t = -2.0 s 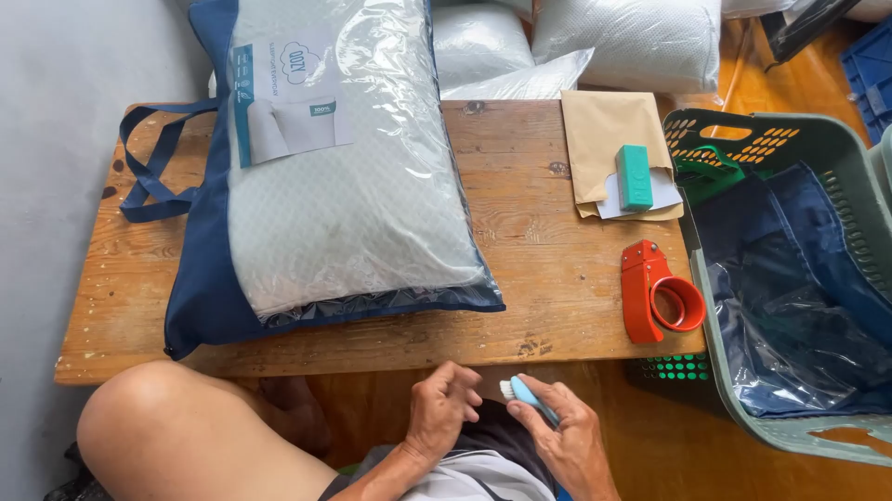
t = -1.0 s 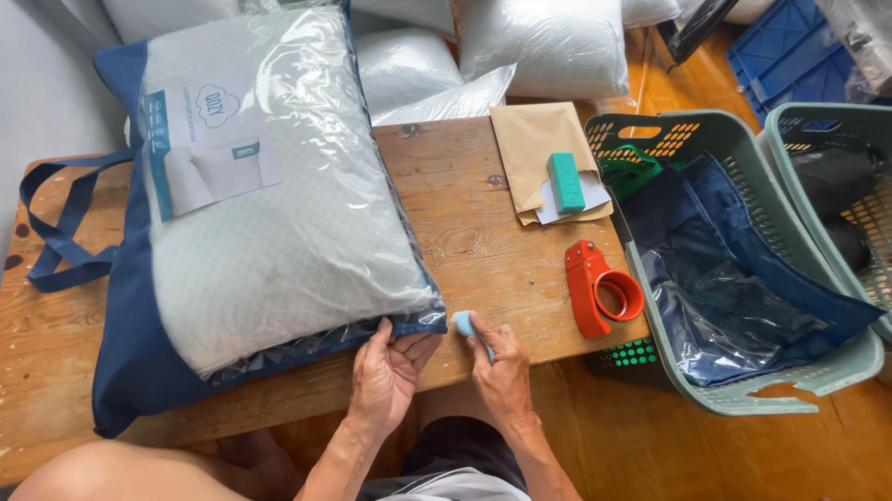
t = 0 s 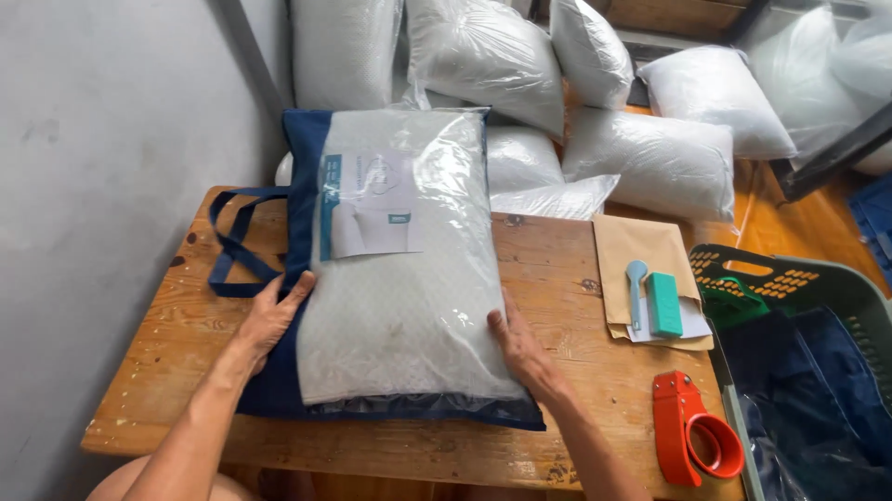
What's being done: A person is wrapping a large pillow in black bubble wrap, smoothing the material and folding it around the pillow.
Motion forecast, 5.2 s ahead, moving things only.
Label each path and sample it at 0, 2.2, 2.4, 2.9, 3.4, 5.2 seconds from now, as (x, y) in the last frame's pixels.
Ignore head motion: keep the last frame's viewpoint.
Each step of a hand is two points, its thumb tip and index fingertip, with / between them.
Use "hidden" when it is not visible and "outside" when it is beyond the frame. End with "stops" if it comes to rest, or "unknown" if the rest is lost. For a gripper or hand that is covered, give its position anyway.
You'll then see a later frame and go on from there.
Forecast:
pillow in navy and clear carry bag: (393, 264) outside stops
black bubble wrap sheet: hidden outside outside outside outside (419, 166)
left hand: (311, 272)/(294, 275) outside outside outside outside (440, 16)/outside
right hand: (500, 307)/(501, 289) (340, 449)/(346, 413) outside/(222, 473) outside (358, 436)/(355, 400) (412, 432)/(410, 406)

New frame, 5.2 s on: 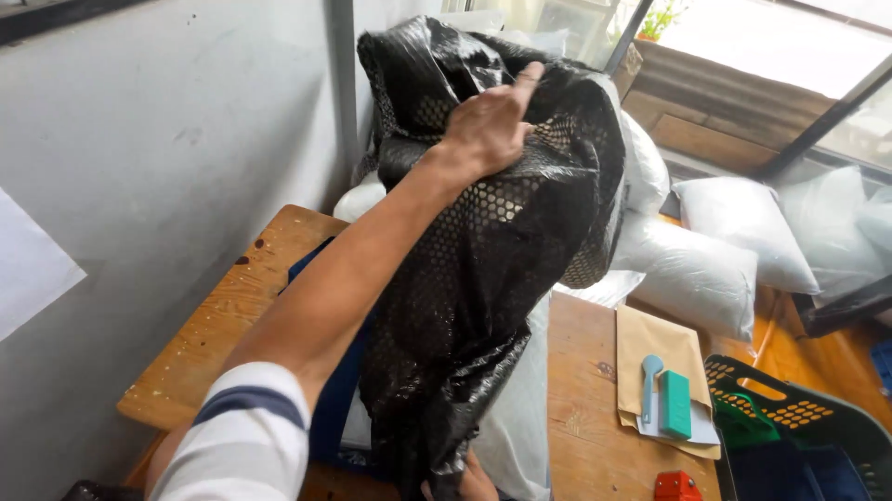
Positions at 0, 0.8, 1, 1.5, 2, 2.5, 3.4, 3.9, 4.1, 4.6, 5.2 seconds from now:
black bubble wrap sheet: (481, 237) (413, 266) (414, 258) (450, 262) (443, 271) (444, 278) (433, 302) (447, 299) (441, 284) (447, 276) (438, 266)
left hand: (523, 131)/(530, 68) (392, 265)/(381, 267) (390, 263)/(382, 267) (365, 239)/(358, 242) (343, 231)/(330, 234) (323, 230)/(316, 234) (334, 252)/(317, 242) (347, 285)/(335, 255) (348, 283)/(336, 254) (357, 256)/(339, 245) (362, 270)/(350, 260)
right hand: (418, 471)/(420, 445) (507, 299)/(535, 288) (490, 257)/(505, 248) (676, 191)/(676, 197) (582, 275)/(578, 280) (578, 331)/(591, 306) (609, 393)/(619, 353) (593, 181)/(599, 184) (522, 186)/(546, 181) (557, 175)/(606, 153) (431, 167)/(435, 142)

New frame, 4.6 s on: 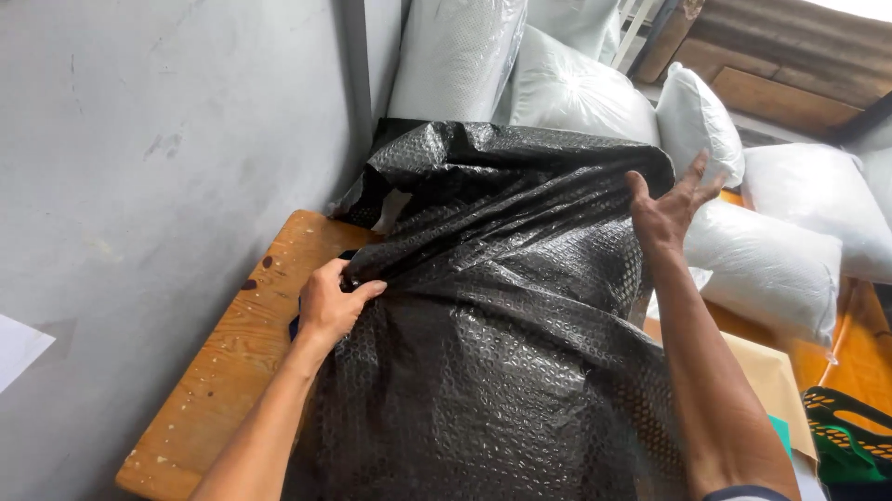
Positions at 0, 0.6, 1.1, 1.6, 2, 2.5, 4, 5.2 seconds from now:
black bubble wrap sheet: (495, 306) (485, 290) (481, 281) (486, 306) (488, 310) (484, 301) (492, 281) (510, 302)
left hand: (385, 285)/(362, 269) (391, 302)/(376, 288) (390, 298)/(369, 289) (379, 302)/(374, 293) (362, 295)/(356, 285) (349, 291)/(339, 285) (370, 197)/(364, 206) (532, 226)/(497, 205)
right hand: (633, 174)/(704, 146) (469, 161)/(473, 128) (479, 82)/(547, 43) (588, 314)/(615, 281) (678, 474)/(661, 450) (633, 420)/(640, 408) (637, 438)/(635, 418) (730, 393)/(871, 384)

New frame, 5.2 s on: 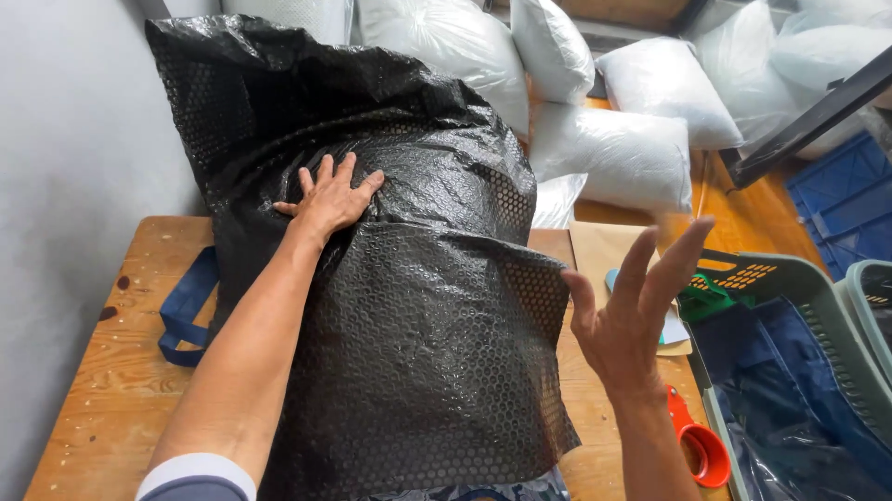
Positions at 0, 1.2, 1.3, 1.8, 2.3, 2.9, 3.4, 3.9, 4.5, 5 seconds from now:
black bubble wrap sheet: (397, 250) (381, 251) (376, 252) (368, 246) (370, 281) (381, 270) (379, 259) (376, 266) (376, 279) (354, 280)
left hand: (382, 168)/(350, 157) (167, 171)/(169, 173) (188, 177)/(202, 177) (187, 149)/(179, 148) (204, 250)/(180, 259) (227, 374)/(210, 394) (203, 321)/(197, 329) (201, 350)/(171, 348) (405, 425)/(390, 334) (414, 417)/(377, 331)
right hand: (566, 270)/(650, 224) (517, 148)/(522, 150) (517, 151)/(521, 154) (533, 130)/(535, 132) (550, 247)/(569, 235) (524, 394)/(543, 371) (551, 368)/(549, 361) (575, 383)/(583, 372) (396, 370)/(434, 309) (342, 204)/(373, 165)

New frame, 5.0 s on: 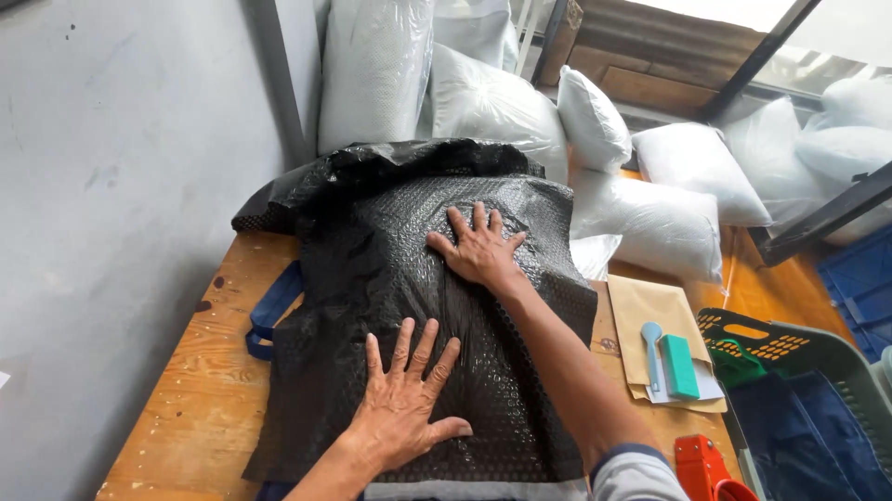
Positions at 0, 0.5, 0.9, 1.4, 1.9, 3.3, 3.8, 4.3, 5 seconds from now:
black bubble wrap sheet: (425, 299) (421, 292) (413, 289) (419, 301) (451, 300) (420, 300) (413, 304) (426, 296) (410, 286)
left hand: (472, 426)/(459, 338) (475, 432)/(461, 337) (474, 427)/(456, 335) (470, 431)/(461, 340) (463, 429)/(460, 342) (289, 337)/(266, 337) (294, 337)/(283, 335) (468, 417)/(449, 316) (464, 407)/(441, 305)
right hand: (431, 233)/(453, 204) (471, 186)/(509, 187) (394, 213)/(419, 187) (457, 297)/(480, 258) (597, 335)/(588, 345) (469, 423)/(480, 364) (468, 420)/(479, 364) (475, 405)/(487, 357) (385, 216)/(399, 194)

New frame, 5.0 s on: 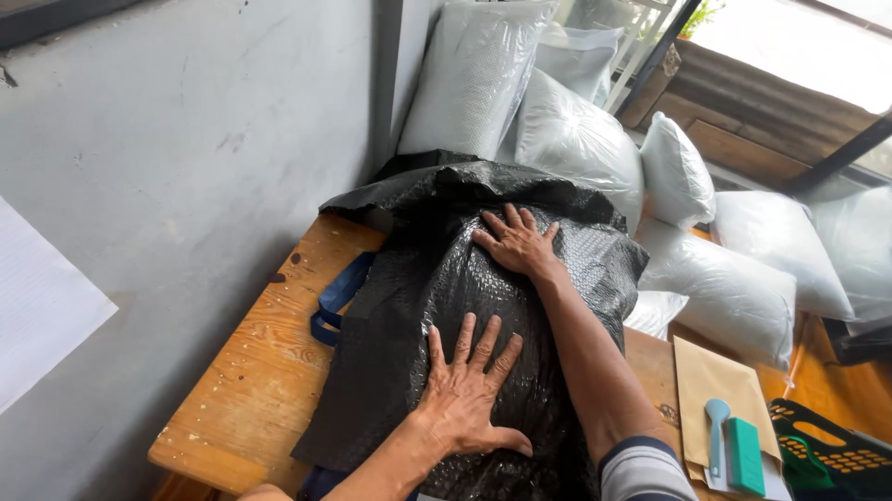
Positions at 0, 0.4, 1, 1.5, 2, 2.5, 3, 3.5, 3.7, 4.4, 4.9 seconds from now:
black bubble wrap sheet: (481, 306) (482, 313) (491, 302) (512, 306) (524, 328) (537, 326) (535, 344) (534, 341) (535, 344) (535, 338) (520, 334)
left hand: (535, 450)/(521, 335) (533, 448)/(519, 334) (532, 445)/(516, 334) (522, 449)/(514, 338) (529, 437)/(523, 336) (504, 450)/(496, 345) (507, 447)/(496, 341) stops
right hand: (473, 232)/(484, 212) (508, 228)/(548, 180) (575, 223)/(601, 216) (524, 344)/(548, 295) (583, 326)/(618, 310) (536, 425)/(595, 388) (647, 467)/(659, 463) outside outside outside (594, 496)/(628, 444)

